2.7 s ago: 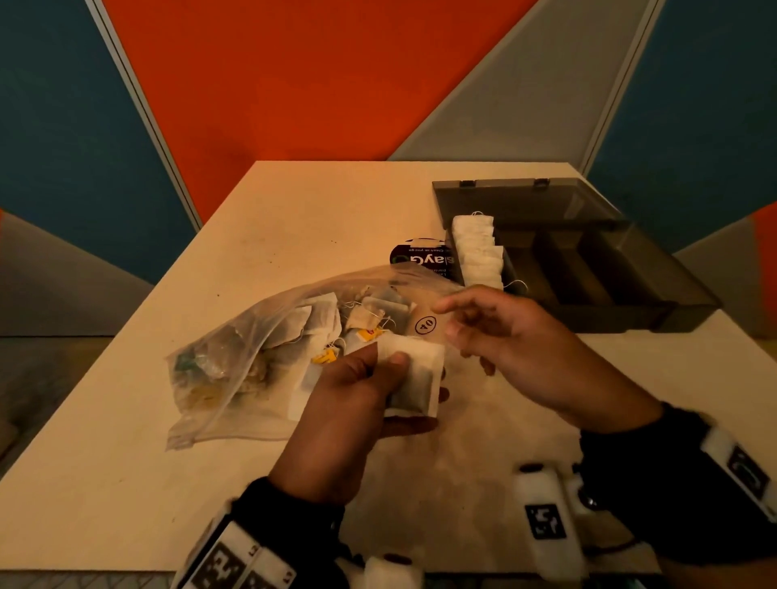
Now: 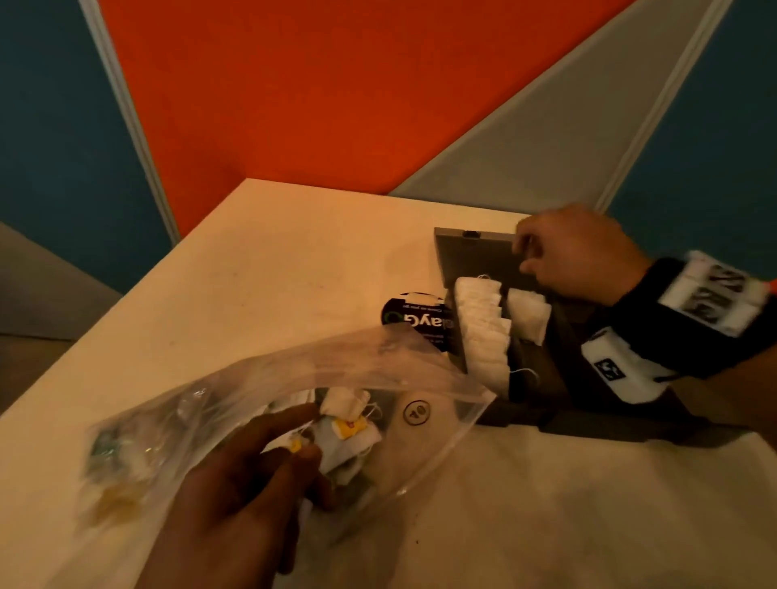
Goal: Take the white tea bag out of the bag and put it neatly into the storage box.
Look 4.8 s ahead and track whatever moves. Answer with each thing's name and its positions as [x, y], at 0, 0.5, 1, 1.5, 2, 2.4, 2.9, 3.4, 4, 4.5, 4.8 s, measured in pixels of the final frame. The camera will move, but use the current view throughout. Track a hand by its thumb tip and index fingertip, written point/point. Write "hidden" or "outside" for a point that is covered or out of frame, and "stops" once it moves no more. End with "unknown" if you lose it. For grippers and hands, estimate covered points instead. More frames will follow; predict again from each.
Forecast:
white tea bag: hidden hidden hidden [415, 566] [518, 533] [515, 553] [318, 572] outside outside outside outside
white tea bag: hidden hidden hidden hidden hidden hidden hidden hidden [250, 449] [481, 566] [505, 568]
left hand: [317, 443]/[332, 412] [252, 465]/[242, 386] [185, 471]/[225, 440] [409, 549]/[364, 490] [355, 476]/[372, 523] [461, 581]/[446, 578] [320, 530]/[354, 525] [227, 544]/[259, 580] [237, 549]/[264, 580] [443, 558]/outside [439, 540]/[463, 549]
right hand: [522, 267]/[517, 255] [332, 523]/[270, 467] [276, 482]/[289, 475] [385, 549]/[376, 581] [491, 514]/[486, 528] [474, 520]/[482, 538] [319, 554]/[315, 521] [254, 416]/[274, 425] [262, 438]/[280, 451] [465, 527]/[463, 541] [517, 507]/[516, 518]

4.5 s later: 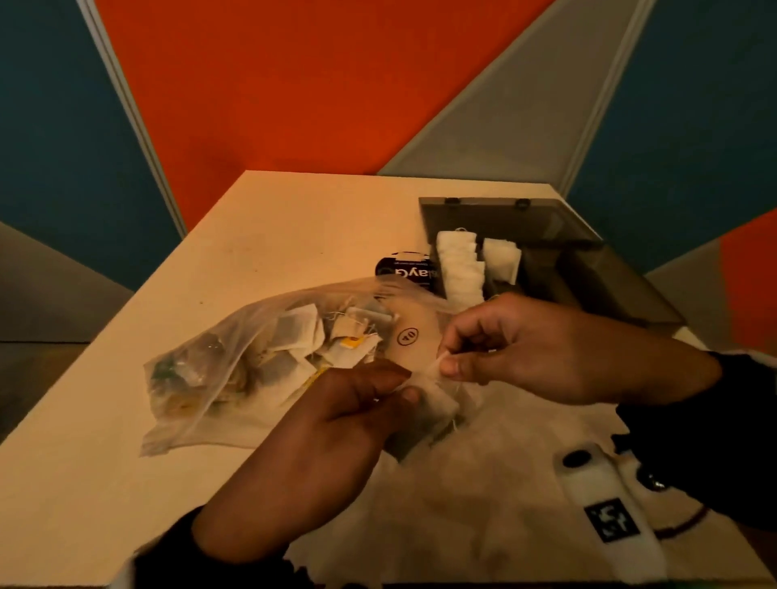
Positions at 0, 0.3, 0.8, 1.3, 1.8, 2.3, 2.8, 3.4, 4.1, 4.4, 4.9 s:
white tea bag: [419, 415] [419, 411] [384, 396] [386, 363] [402, 372] [419, 382] [417, 384] [413, 386] [410, 390] [405, 388] [394, 380]
white tea bag: [447, 386] [475, 390] [451, 377] [489, 391] [439, 356] hidden hidden hidden [453, 354] [458, 368] [470, 359]
left hand: [420, 379]/[436, 419] [418, 376]/[435, 381] [382, 373]/[392, 368] [387, 351]/[398, 344] [438, 362]/[474, 371] [418, 364]/[450, 365] [409, 358]/[442, 373] [402, 351]/[436, 369] [394, 357]/[421, 363] [393, 347]/[415, 351] [384, 341]/[413, 357]
right hand: [435, 366]/[436, 378] [478, 366]/[478, 375] [460, 379]/[464, 396] [487, 369]/[483, 399] [428, 352]/[415, 369] [433, 359]/[424, 319] [438, 370]/[442, 372] [441, 369]/[444, 374] [460, 355]/[474, 373] [475, 362]/[470, 345] [465, 350]/[457, 357]

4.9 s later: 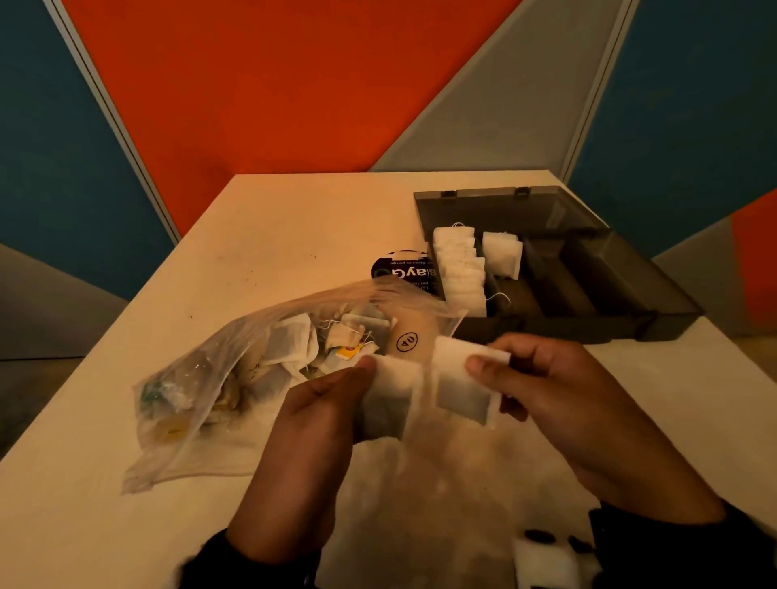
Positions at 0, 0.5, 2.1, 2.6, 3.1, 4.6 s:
white tea bag: [467, 380] [424, 408] [511, 266] [508, 275] stops
left hand: [376, 355]/[407, 372] [401, 355]/[441, 383] unknown
right hand: [465, 360]/[457, 367] [421, 390]/[429, 389] [510, 263]/[509, 259] [490, 232]/[500, 220] [323, 401]/[308, 386] [270, 328]/[284, 333]

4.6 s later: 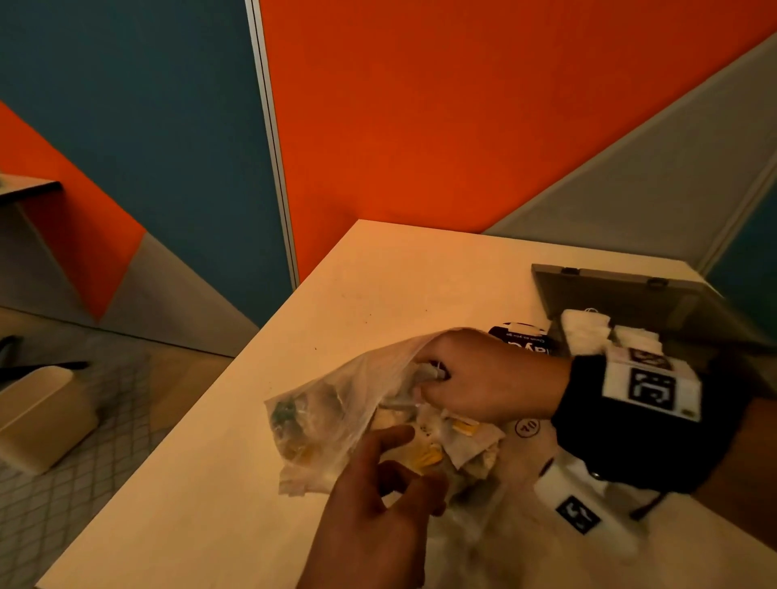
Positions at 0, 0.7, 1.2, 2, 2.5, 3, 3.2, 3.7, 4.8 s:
white tea bag: [407, 391] [459, 405] [499, 443] [632, 566] [552, 524] [543, 486] [557, 498] [553, 499] [614, 575]
white tea bag: [419, 376] [477, 387] [529, 417] [651, 520] [662, 492] [668, 524] [668, 531] [684, 516] [623, 552]
left hand: [439, 466]/[425, 430] [458, 437]/[463, 422] [516, 468]/[525, 449] outside/[626, 493] [558, 529]/[558, 500] [521, 472]/[540, 470] [537, 477]/[565, 491] [537, 475]/[555, 488] [623, 557]/[646, 566]
right hand: [411, 387]/[420, 394] [482, 405]/[465, 408] [533, 441]/[512, 439] [676, 539]/[626, 530] [673, 496]/[656, 497] [682, 533]/[654, 520] [683, 546]/[653, 522] [707, 519]/[694, 447] [617, 487]/[611, 493]

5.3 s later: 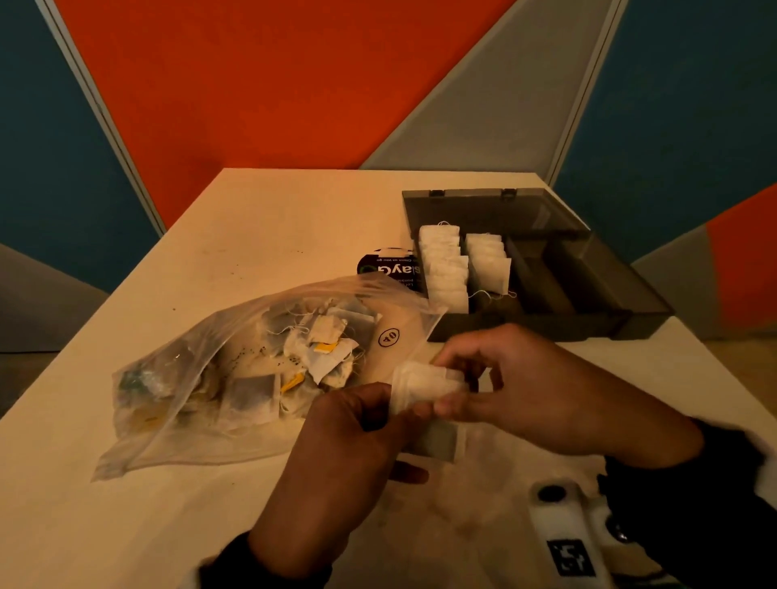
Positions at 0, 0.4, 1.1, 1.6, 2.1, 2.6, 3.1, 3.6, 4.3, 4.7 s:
white tea bag: [422, 419] [503, 252] hidden hidden hidden hidden hidden hidden hidden hidden
white tea bag: [431, 403] [516, 245] [497, 280] [489, 275] stops
white tea bag: hidden hidden hidden hidden hidden [297, 330] [288, 332] [238, 330] [247, 344] [225, 352]
left hand: [427, 406]/[445, 408] [366, 356]/[377, 352] [328, 351]/[347, 322] [275, 334]/[270, 278] [242, 347]/[233, 288] [269, 361]/[271, 318] [265, 330]/[290, 344] [245, 322]/[259, 308] [235, 341]/[254, 335] [215, 348]/[230, 331]
right hand: [427, 404]/[415, 381] [511, 241]/[512, 239] [491, 271]/[502, 266] [390, 227]/[405, 233] [341, 351]/[305, 319] [307, 308]/[309, 320] [311, 334]/[294, 312] [300, 316]/[306, 322] [315, 312]/[305, 287] [302, 329]/[284, 320]

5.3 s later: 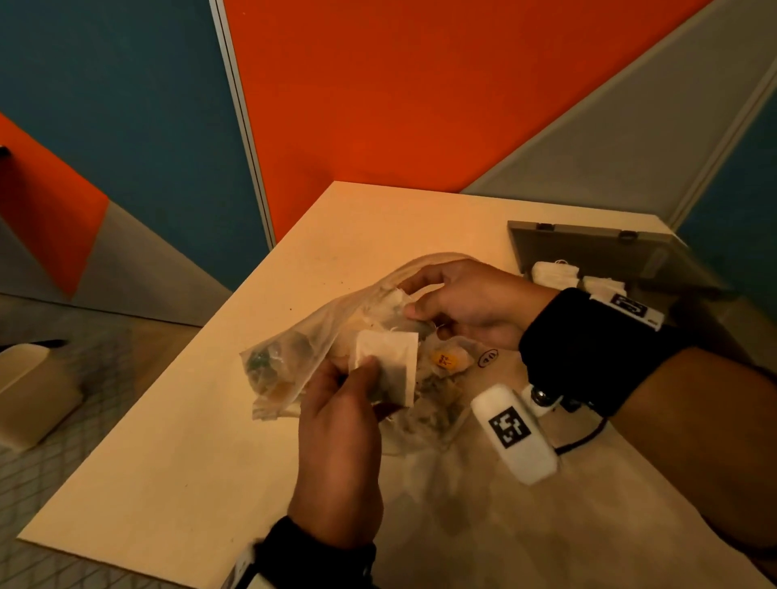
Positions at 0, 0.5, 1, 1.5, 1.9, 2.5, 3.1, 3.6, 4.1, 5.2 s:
white tea bag: [386, 367] [426, 362] [414, 387] [426, 392] [490, 406] [549, 443] [562, 462] [679, 330] [647, 330] hidden
white tea bag: [388, 308] [407, 323] [433, 338] [463, 357] [567, 403] [572, 445] [581, 457] [711, 331] [661, 332] [634, 347]
left hand: [371, 356]/[387, 330] [415, 347]/[430, 354] [395, 370]/[406, 382] [409, 374]/[420, 390] [484, 382]/[502, 403] [560, 422]/[579, 426] [563, 445]/[593, 457] [534, 412]/[524, 376] [490, 391]/[490, 357] [411, 361]/[406, 302]
right hand: [403, 315]/[398, 299] [418, 334]/[403, 317] [423, 299]/[431, 311] [463, 342]/[464, 356] [573, 388]/[554, 379] [572, 415]/[569, 421] [567, 430]/[555, 390] [691, 312]/[698, 310] [651, 315]/[656, 318] [584, 322]/[588, 284]

